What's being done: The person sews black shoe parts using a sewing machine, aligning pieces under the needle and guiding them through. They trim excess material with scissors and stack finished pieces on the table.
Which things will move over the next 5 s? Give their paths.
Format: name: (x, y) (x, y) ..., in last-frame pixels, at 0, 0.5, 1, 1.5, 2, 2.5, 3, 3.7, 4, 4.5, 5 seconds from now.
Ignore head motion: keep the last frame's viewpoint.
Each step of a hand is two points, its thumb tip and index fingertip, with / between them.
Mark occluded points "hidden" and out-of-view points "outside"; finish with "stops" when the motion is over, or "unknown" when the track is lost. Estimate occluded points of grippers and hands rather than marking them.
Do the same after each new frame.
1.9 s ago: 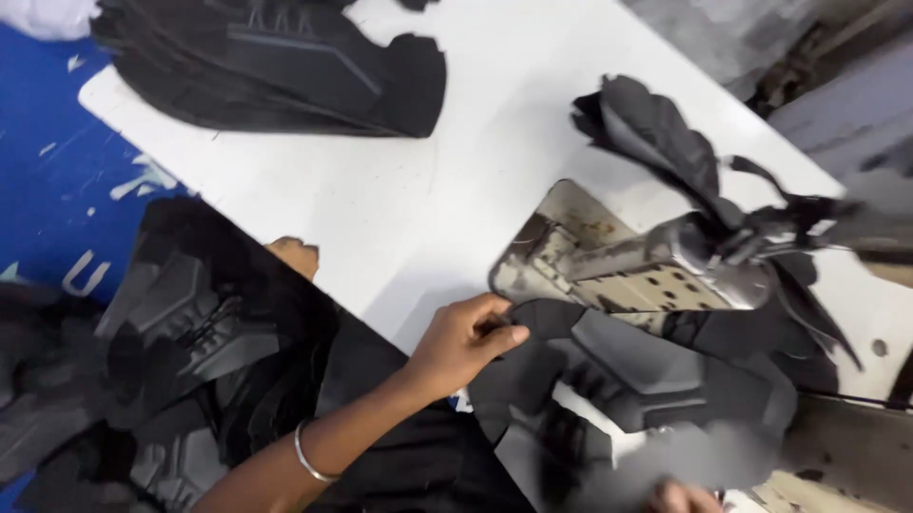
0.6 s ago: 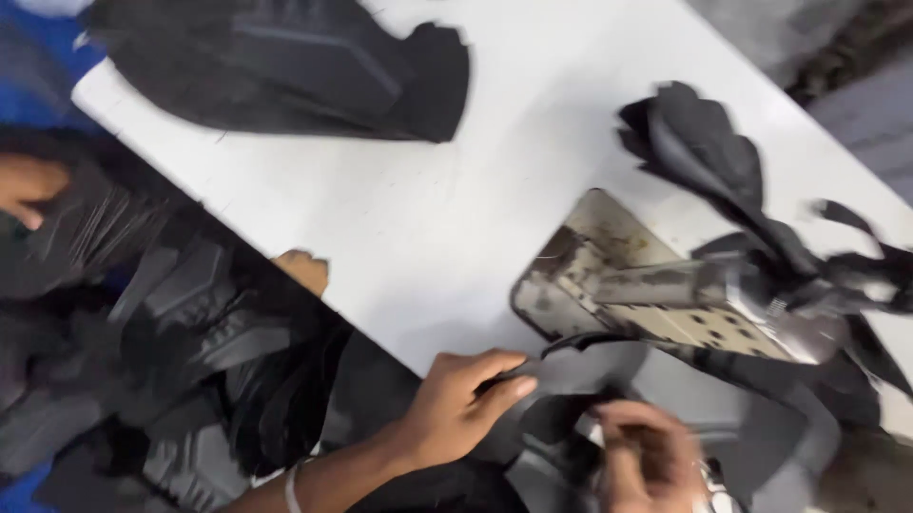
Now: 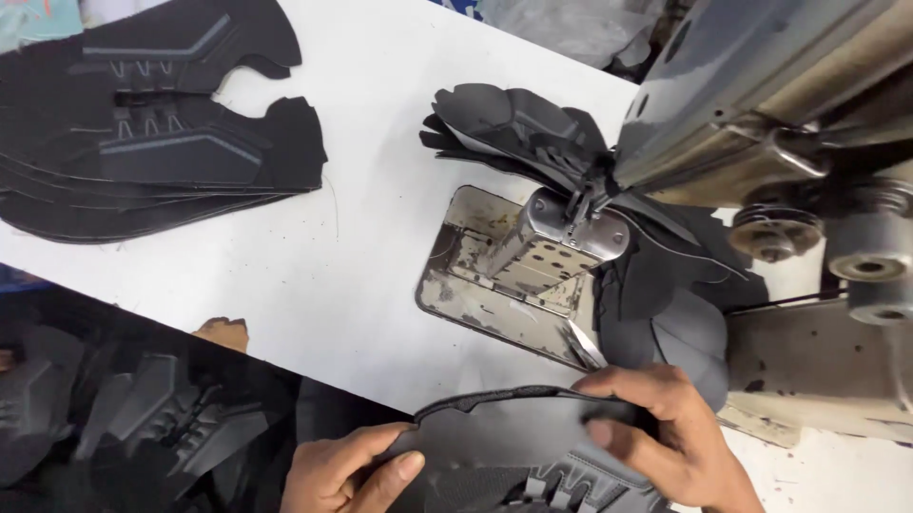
black shoe upper with mesh toe: (535, 487) (542, 511) (546, 511) outside outside (559, 512) (547, 496) (549, 481) (535, 409) (521, 348) (514, 343)
grey curved toe cap piece: (506, 430) (514, 440) (529, 437) (531, 445) (526, 457) (525, 458) (519, 436) (518, 439) (538, 354) (510, 293) (482, 289)
left hand: (412, 453)/(413, 430) (459, 464)/(466, 420) (462, 452)/(466, 472) (461, 471)/(470, 458) (461, 487)/(459, 460) (459, 490)/(462, 459) (459, 468)/(447, 470) (477, 456)/(502, 394) (484, 351)/(525, 325) (492, 244)/(523, 232) (486, 236)/(519, 221)
right hand: (600, 430)/(584, 396) (577, 425)/(575, 421) (590, 424)/(585, 421) (598, 446)/(584, 422) (616, 456)/(585, 424) (586, 450)/(583, 428) (572, 421)/(569, 407) (557, 432)/(557, 409) (598, 333)/(599, 304) (600, 242)/(611, 225) (597, 237)/(603, 219)

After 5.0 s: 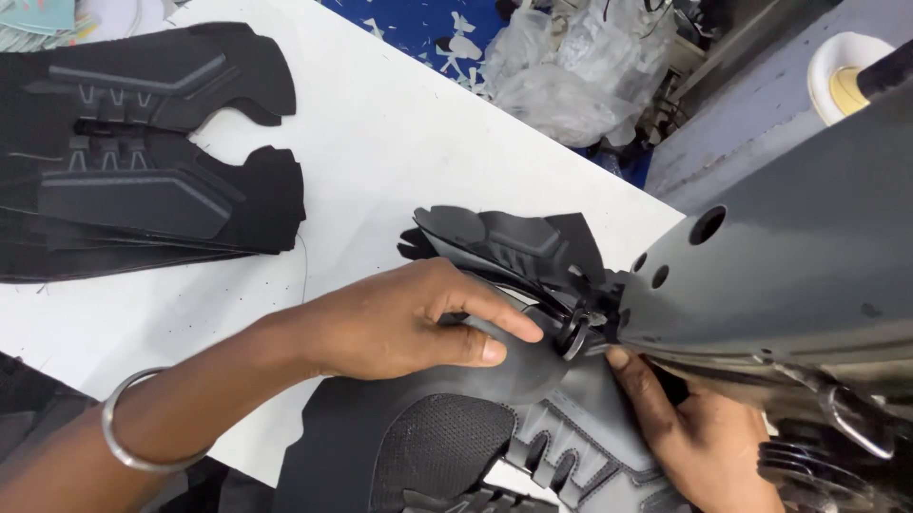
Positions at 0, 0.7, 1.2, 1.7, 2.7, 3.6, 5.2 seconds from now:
black shoe upper with mesh toe: (506, 449) (552, 416) (572, 422) (605, 467) (614, 437) (595, 448) (595, 448)
grey curved toe cap piece: (478, 378) (474, 371) (500, 376) (492, 383) (512, 437) (586, 413) (586, 413)
black shoe upper with stitched toe cap: (506, 249) (506, 249) (506, 249) (506, 249) (506, 249) (506, 249) outside
left hand: (497, 359)/(535, 337) (511, 342)/(532, 312) (521, 343)/(543, 306) (525, 351)/(549, 333) (518, 400)/(529, 356) (434, 176)/(396, 181) outside
right hand: (617, 358)/(625, 334) (607, 485)/(608, 465) (562, 470)/(553, 443) unknown

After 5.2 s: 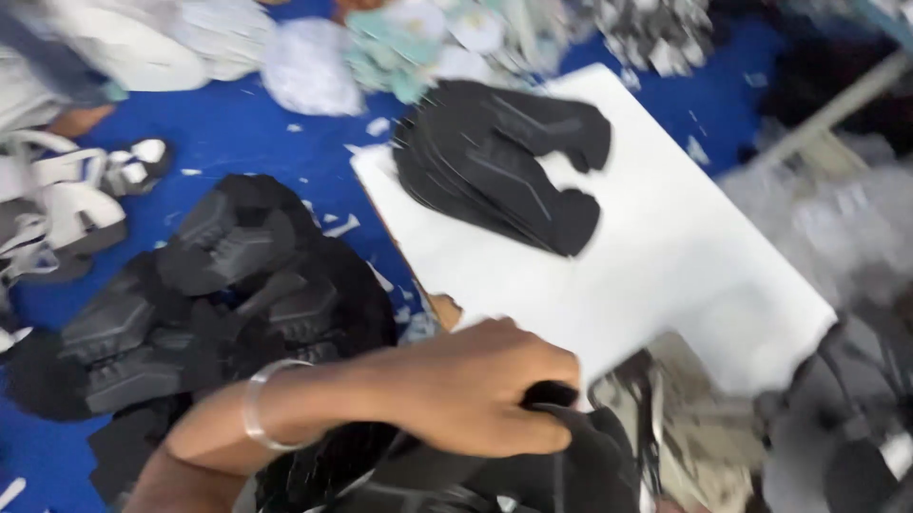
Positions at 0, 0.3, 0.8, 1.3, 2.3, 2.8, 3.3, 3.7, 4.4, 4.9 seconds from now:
black shoe upper with stitched toe cap: (514, 463) outside outside outside outside outside outside outside outside outside
left hand: (542, 422)/(546, 394) outside/(627, 475) outside outside (575, 478)/(562, 507) (565, 478)/(558, 490) (551, 484)/(536, 486) (540, 457)/(549, 458) outside/(568, 490) outside

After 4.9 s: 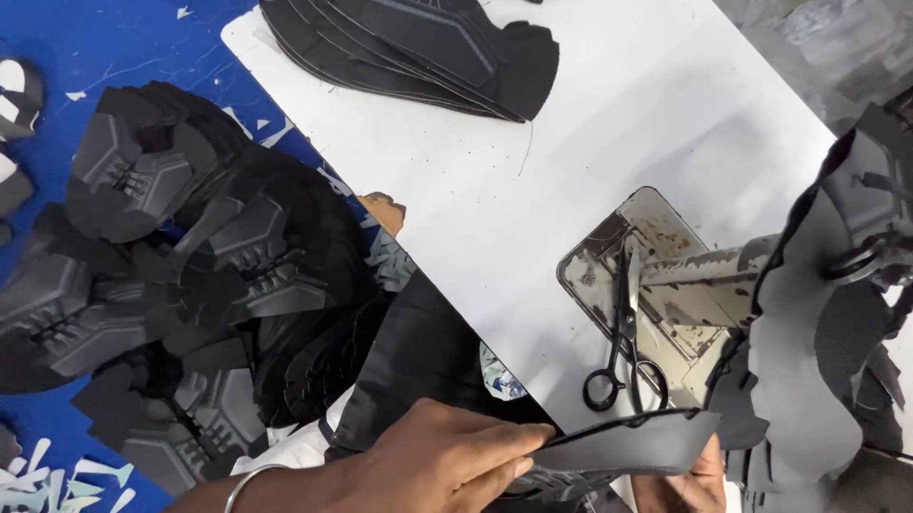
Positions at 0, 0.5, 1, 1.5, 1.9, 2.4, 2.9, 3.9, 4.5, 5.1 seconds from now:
black shoe upper with mesh toe: (863, 342) (863, 342) (863, 342) (818, 377) (864, 379) (869, 379) (887, 384) (897, 376) (893, 373) (883, 370)
grey curved toe cap piece: (792, 378) (792, 378) (792, 378) (792, 378) (749, 379) (752, 386) (769, 390) (795, 377) (807, 375) (788, 364)
black shoe upper with stitched toe cap: (599, 456) (525, 440) (506, 422) outside (880, 3) hidden hidden hidden hidden hidden
left hand: (525, 470)/(542, 437) (472, 378)/(482, 369) (473, 356)/(484, 334) (774, 148)/(744, 40) (760, 345)/(768, 328) (768, 344)/(781, 317) (795, 336)/(796, 309) (784, 360)/(803, 354) (782, 353)/(809, 332) (787, 344)/(818, 323)
right hand: (667, 460)/(679, 413) outside/(632, 474) (596, 482)/(594, 466) (802, 464)/(900, 385) (818, 455)/(809, 353) (834, 458)/(806, 353) (842, 428)/(827, 354) (840, 453)/(847, 364) (843, 386)/(869, 355) (820, 447)/(832, 358)

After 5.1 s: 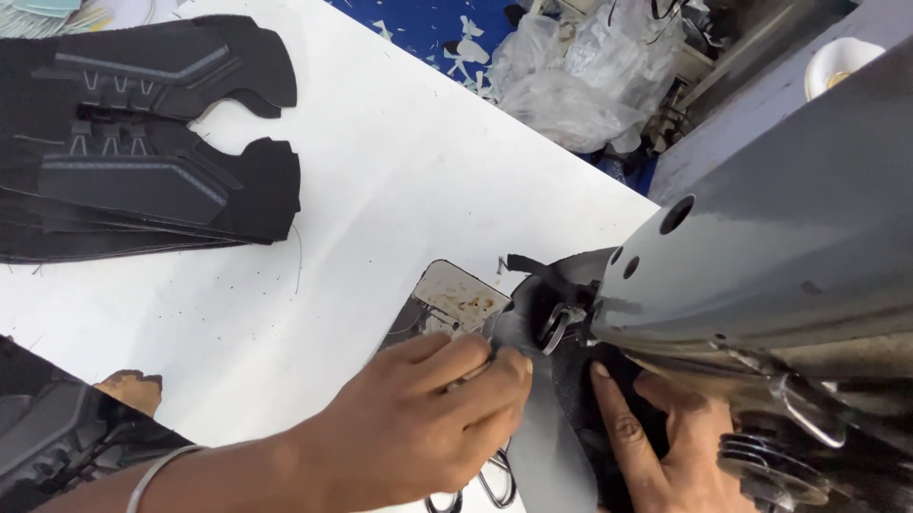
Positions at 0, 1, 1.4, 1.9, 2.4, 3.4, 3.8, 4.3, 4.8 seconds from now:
black shoe upper with mesh toe: (606, 399) (610, 405) (609, 404) (614, 398) (622, 395) (633, 405) (630, 409) (631, 426) (617, 432)
grey curved toe cap piece: (539, 413) (553, 421) (553, 413) (550, 404) (549, 399) (548, 402) (539, 399) (532, 392) (531, 381)
left hand: (496, 418)/(514, 388) (516, 431)/(522, 402) (509, 431)/(520, 399) (498, 414)/(503, 398) (501, 410)/(508, 393) (512, 399)/(508, 398) (506, 405)/(505, 395) (503, 392)/(506, 380) (496, 391)/(518, 366)
right hand: (627, 461)/(604, 373) (607, 403)/(623, 369) (630, 421)/(609, 377) (646, 435)/(603, 371) (623, 443)/(600, 370) (614, 444)/(596, 382) (596, 440)/(591, 388) (469, 478)/(594, 390) (515, 453)/(593, 391)

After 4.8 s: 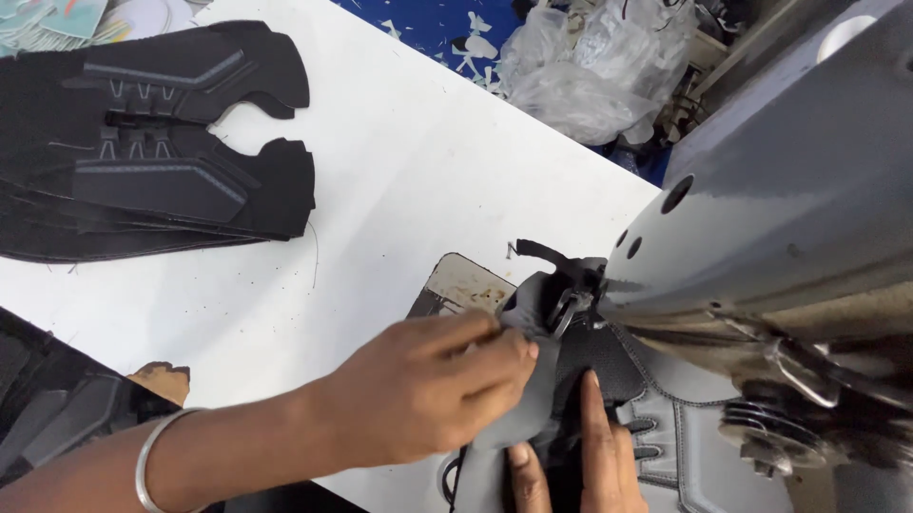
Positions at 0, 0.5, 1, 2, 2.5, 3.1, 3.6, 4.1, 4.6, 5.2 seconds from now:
black shoe upper with mesh toe: (621, 420) (619, 423) (595, 422) (604, 424) (599, 424) (600, 428) (592, 426) (602, 427) (600, 428) (603, 376)
grey curved toe cap piece: (536, 373) (538, 367) (524, 354) (540, 337) (532, 331) (537, 332) (527, 327) (533, 332) (529, 329) (550, 261)
left hand: (498, 379)/(519, 354) (502, 377)/(507, 363) (492, 359)/(510, 332) (515, 375)/(529, 343) (519, 358)/(530, 338) (506, 380)/(527, 348) (492, 377)/(511, 344) (500, 381)/(523, 351) (496, 375)/(522, 350) (522, 332)/(532, 304)
right hand: (521, 444)/(598, 382) (557, 435)/(601, 385) (557, 442)/(604, 393) (569, 455)/(605, 409) (565, 455)/(599, 409) (560, 478)/(610, 450) (529, 491)/(573, 481) (536, 475)/(583, 428) (564, 475)/(589, 441) (601, 423)/(622, 385)

